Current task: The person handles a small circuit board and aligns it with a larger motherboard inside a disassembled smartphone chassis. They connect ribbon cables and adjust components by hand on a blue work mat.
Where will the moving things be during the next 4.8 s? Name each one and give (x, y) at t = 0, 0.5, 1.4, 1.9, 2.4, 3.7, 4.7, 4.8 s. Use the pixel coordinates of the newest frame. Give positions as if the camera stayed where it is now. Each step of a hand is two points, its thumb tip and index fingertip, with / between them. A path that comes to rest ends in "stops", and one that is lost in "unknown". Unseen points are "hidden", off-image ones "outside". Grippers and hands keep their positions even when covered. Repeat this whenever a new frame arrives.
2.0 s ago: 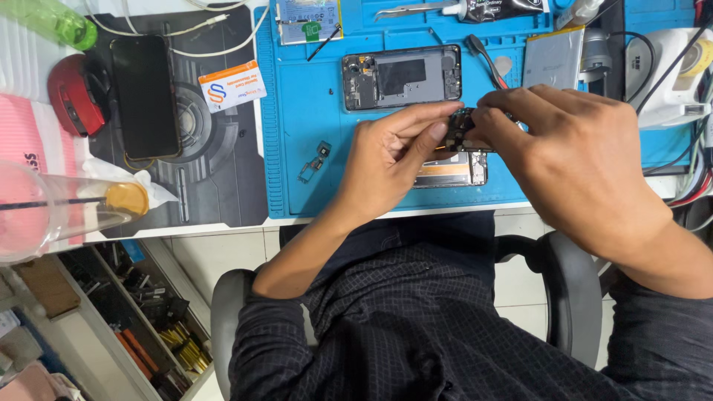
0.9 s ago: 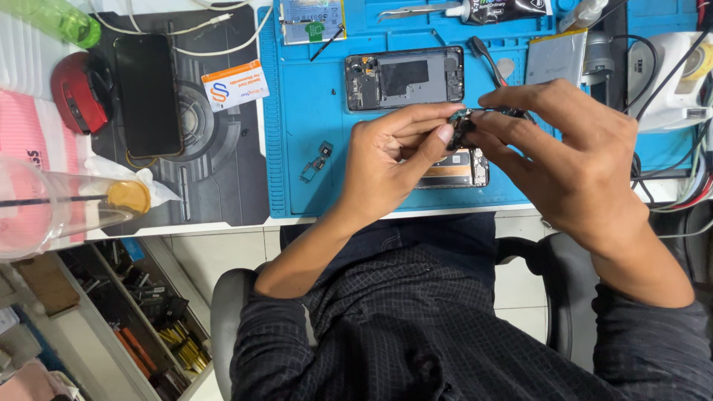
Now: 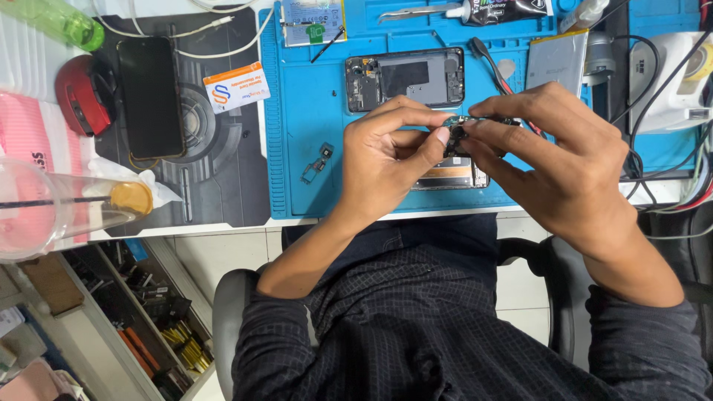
left hand: (442, 135)/(448, 121) (444, 134)/(449, 122) (443, 129)/(453, 109) (441, 134)/(448, 115) (442, 129)/(449, 106) (435, 129)/(441, 107) (440, 127)/(450, 118) (439, 128)/(452, 119)
right hand: (466, 142)/(472, 121) (467, 144)/(475, 123) (477, 130)/(480, 104) (475, 132)/(477, 107) (468, 124)/(467, 101) (475, 112)/(467, 92) (473, 115)/(468, 96) (473, 116)/(468, 98)

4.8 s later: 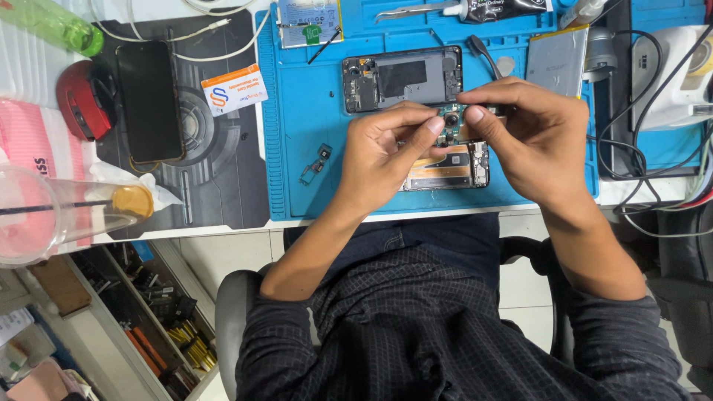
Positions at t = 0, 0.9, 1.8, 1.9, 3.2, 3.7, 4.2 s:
small green circuit board: (466, 121) (465, 119) (455, 109) (458, 106) (477, 106) (475, 106) (467, 115)
left hand: (436, 127)/(449, 117) (434, 116)/(439, 104) (424, 109)/(424, 114) (420, 105)/(423, 95) (446, 145)/(443, 106) (452, 133)/(442, 99) (432, 113)/(448, 109)
right hand: (471, 114)/(465, 96) (466, 115)/(465, 93) (464, 110)/(468, 71) (468, 108)/(472, 70) (464, 107)/(488, 94) (459, 110)/(481, 87) (461, 122)/(468, 88)

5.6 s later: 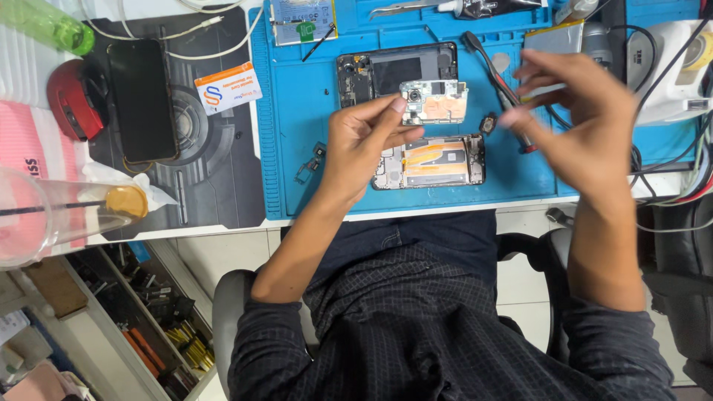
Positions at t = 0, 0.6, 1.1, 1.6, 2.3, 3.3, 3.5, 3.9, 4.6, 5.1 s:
small green circuit board: (433, 102) (441, 110) (463, 112) (417, 336) (448, 160) (398, 173) (391, 172) (382, 168) (389, 163) (394, 163)
phone chassis with orange ribbon cables: (429, 162) (429, 162) (429, 162) (429, 162) (420, 176) (424, 183) (424, 180) (422, 177) (432, 168) (430, 174)
left hand: (399, 109)/(411, 96) (402, 109)/(416, 78) (323, 92)/(272, 26) (321, 100)/(303, 41) (381, 204)/(380, 110) (382, 214)/(395, 130) (379, 205)/(399, 116) (369, 206)/(383, 105) (381, 196)/(391, 105) (384, 196)/(395, 116)
right hand: (506, 111)/(530, 47) (448, 136)/(465, 61) (470, 130)/(490, 68) (458, 325)/(418, 334) (468, 170)/(465, 107) (424, 180)/(376, 68) (412, 176)/(350, 76) (416, 169)/(349, 77) (430, 137)/(416, 109) (405, 158)/(406, 133)

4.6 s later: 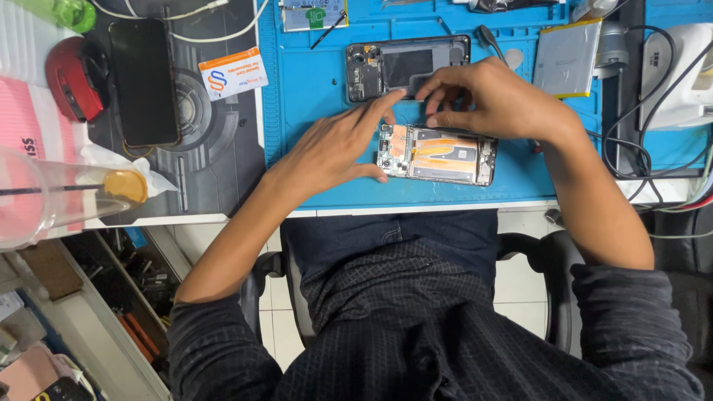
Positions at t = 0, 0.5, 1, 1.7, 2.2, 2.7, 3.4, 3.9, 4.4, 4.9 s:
left hand: (383, 183)/(398, 90) (385, 183)/(402, 101) (386, 185)/(403, 102) (380, 182)/(388, 99) (380, 183)/(382, 112) (377, 181)/(380, 122) (190, 71)/(101, 23) (178, 76)/(81, 22) (315, 111)/(261, 40) (379, 183)/(389, 97)
right hand: (435, 125)/(422, 96) (410, 145)/(411, 120) (406, 137)/(414, 121) (406, 139)/(409, 124) (402, 141)/(403, 127) (403, 140)/(402, 129) (396, 143)/(396, 133) (415, 153)/(399, 130) stops

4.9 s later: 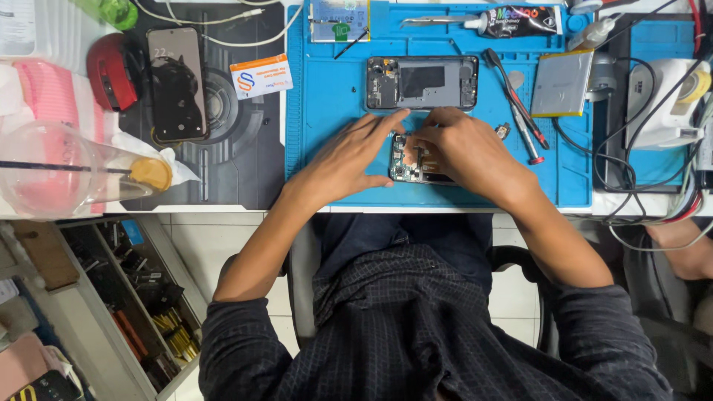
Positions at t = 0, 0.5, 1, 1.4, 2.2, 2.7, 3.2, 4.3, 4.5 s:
small green circuit board: (407, 157) (410, 156) (410, 159) (410, 158) (462, 71) (431, 91) (433, 102) (435, 108) (435, 109)
phone chassis with orange ribbon cables: (440, 163) (443, 163) (445, 165) (444, 163) (459, 117) (424, 131) (425, 137) (426, 144) (425, 148)
left hand: (390, 189)/(407, 108) (396, 185)/(410, 103) (398, 188)/(411, 109) (396, 192)/(402, 104) (428, 111)/(425, 51) (430, 92)/(423, 88) (432, 101)/(427, 91) (433, 106)/(426, 92) (436, 106)/(431, 97)
right hand: (430, 160)/(412, 139) (425, 163)/(417, 137) (419, 161)/(420, 144) (422, 159)/(426, 126) (475, 73)/(487, 62) (448, 100)/(457, 90) (466, 99)/(463, 100) stops

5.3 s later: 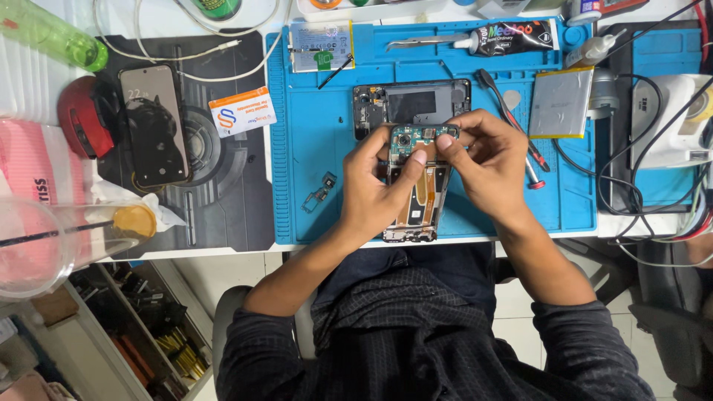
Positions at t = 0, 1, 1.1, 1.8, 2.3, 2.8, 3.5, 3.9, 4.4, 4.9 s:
small green circuit board: (423, 146) (421, 143) (419, 142) (424, 132) (428, 126) (428, 128) (432, 134) (432, 140) (423, 148) (420, 153)
phone chassis with orange ribbon cables: (418, 184) (419, 179) (418, 179) (422, 172) (430, 167) (426, 165) (426, 161) (423, 158) (415, 160) (414, 164)
left hand: (423, 151)/(418, 141) (421, 150)/(417, 142) (427, 149)/(420, 141) (423, 148)/(423, 130) (431, 159)/(424, 128) (429, 155)/(421, 124) (429, 157)/(419, 125) (439, 161)/(423, 122) (429, 160)/(416, 131) (430, 164)/(416, 145)
right hand: (443, 140)/(445, 132) (446, 141)/(443, 125) (444, 144)/(443, 125) (448, 134)/(442, 118) (460, 132)/(452, 110) (441, 149)/(452, 109) (443, 151)/(453, 119) (442, 154)/(452, 121) (443, 162)/(450, 131) (435, 167)/(448, 141)

